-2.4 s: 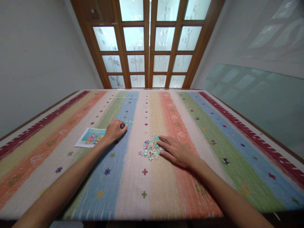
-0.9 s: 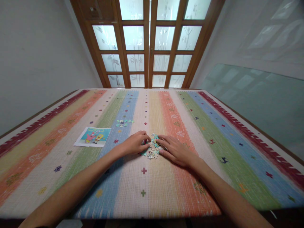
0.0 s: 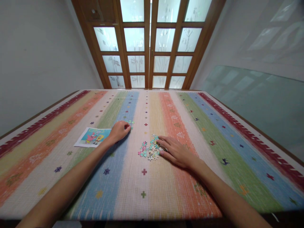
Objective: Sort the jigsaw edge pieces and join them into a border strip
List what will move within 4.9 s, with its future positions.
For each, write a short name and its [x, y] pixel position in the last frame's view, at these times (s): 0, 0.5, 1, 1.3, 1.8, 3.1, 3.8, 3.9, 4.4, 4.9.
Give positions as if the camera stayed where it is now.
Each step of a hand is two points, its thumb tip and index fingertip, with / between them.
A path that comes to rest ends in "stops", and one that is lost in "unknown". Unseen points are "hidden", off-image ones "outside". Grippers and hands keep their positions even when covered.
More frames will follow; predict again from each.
left hand: [129, 127]/[130, 130] [129, 128]/[129, 128] [130, 128]/[129, 126] [130, 128]/[129, 125] [152, 140]/[154, 137] [134, 128]/[131, 128] [129, 127]/[129, 127] [129, 127]/[129, 127] [139, 130]/[140, 130] [151, 142]/[154, 141]
right hand: [161, 153]/[156, 143] [161, 153]/[156, 142] [161, 153]/[157, 139] [161, 151]/[158, 138] [161, 151]/[157, 138] [161, 152]/[156, 139] [162, 152]/[156, 140] [161, 152]/[156, 140] stops

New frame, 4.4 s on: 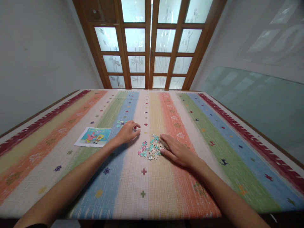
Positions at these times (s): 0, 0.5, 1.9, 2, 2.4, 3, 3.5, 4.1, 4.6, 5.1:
left hand: [139, 130]/[140, 130] [151, 142]/[154, 141] [119, 132]/[118, 135] [118, 132]/[117, 135] [117, 130]/[116, 132] [117, 129]/[116, 130] [130, 127]/[130, 126] [152, 138]/[154, 137] [153, 141]/[153, 139] [160, 147]/[162, 145]
right hand: [162, 151]/[158, 137] [161, 151]/[157, 138] [161, 152]/[157, 142] [162, 152]/[157, 141] [161, 152]/[157, 141] [161, 152]/[156, 140] [161, 152]/[156, 139] [161, 151]/[158, 137] [164, 149]/[161, 146] [166, 143]/[166, 146]

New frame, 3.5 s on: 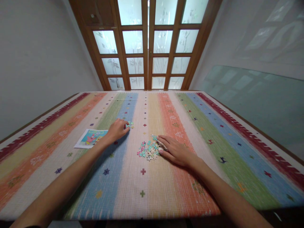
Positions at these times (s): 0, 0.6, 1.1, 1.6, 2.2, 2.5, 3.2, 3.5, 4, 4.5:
small turquoise and yellow jigsaw piece: hidden hidden hidden hidden [161, 141] [159, 137] [156, 139] [133, 130] [119, 132] [118, 132]
left hand: [129, 128]/[129, 127] [151, 139]/[153, 137] [152, 141]/[152, 140] [159, 147]/[161, 145] [159, 141]/[159, 143] [159, 139]/[161, 138] [156, 139]/[157, 140] [133, 130]/[134, 132] [118, 134]/[119, 135] [117, 132]/[116, 132]
right hand: [160, 152]/[155, 139] [160, 151]/[157, 137] [162, 148]/[159, 146] [165, 143]/[165, 146] stops

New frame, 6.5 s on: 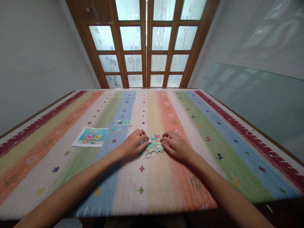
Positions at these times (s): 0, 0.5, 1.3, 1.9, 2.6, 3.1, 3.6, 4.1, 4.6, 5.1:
small yellowish jigsaw piece: hidden hidden hidden [157, 140] [141, 134] [123, 130] stops
left hand: [149, 142]/[149, 143] [146, 141]/[147, 141] [153, 145]/[155, 145] [154, 145]/[157, 147] [139, 135]/[140, 135] [123, 130]/[123, 129] [125, 130]/[125, 128] [123, 131]/[125, 128] [134, 137]/[138, 134] [147, 139]/[149, 139]

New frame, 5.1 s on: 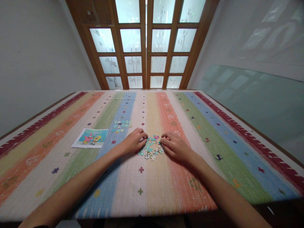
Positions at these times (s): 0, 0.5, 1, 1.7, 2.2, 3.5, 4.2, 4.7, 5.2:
small turquoise jigsaw piece: hidden hidden [155, 148] [137, 134] [126, 131] stops
left hand: [146, 140]/[148, 140] [144, 145]/[144, 145] [155, 150]/[155, 151] [134, 135]/[134, 136] [125, 133]/[125, 134] [146, 151]/[148, 150] [153, 156]/[154, 154] [154, 146]/[155, 147] [158, 155]/[158, 155]
right hand: [163, 145]/[160, 146] [164, 145]/[160, 146] [162, 149]/[161, 150] [163, 149]/[163, 151] [163, 149]/[162, 151] [163, 148]/[162, 150] stops

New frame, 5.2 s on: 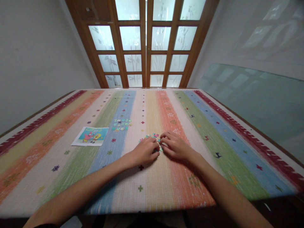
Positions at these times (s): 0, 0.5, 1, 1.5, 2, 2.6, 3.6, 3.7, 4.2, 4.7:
small pale green jigsaw piece: hidden [158, 145] [131, 128] stops
small cream-backed jigsaw piece: hidden [157, 157] [157, 157] [157, 157] [157, 157] [157, 157] [156, 157] [156, 157] [156, 155] [149, 148]
left hand: [158, 153]/[158, 153] [157, 149]/[158, 150] [129, 129]/[129, 129] [131, 129]/[129, 131] [132, 128]/[129, 130] [130, 131]/[127, 131] [151, 156]/[154, 155] [151, 156]/[154, 156] [155, 160]/[157, 157] [150, 147]/[148, 151]
right hand: [163, 145]/[161, 147] [163, 144]/[160, 144] [163, 144]/[159, 144] [163, 144]/[161, 146] [164, 145]/[161, 146] [164, 145]/[161, 146] [159, 159]/[158, 158] [159, 158]/[158, 158] [158, 157]/[159, 157] [160, 149]/[159, 150]

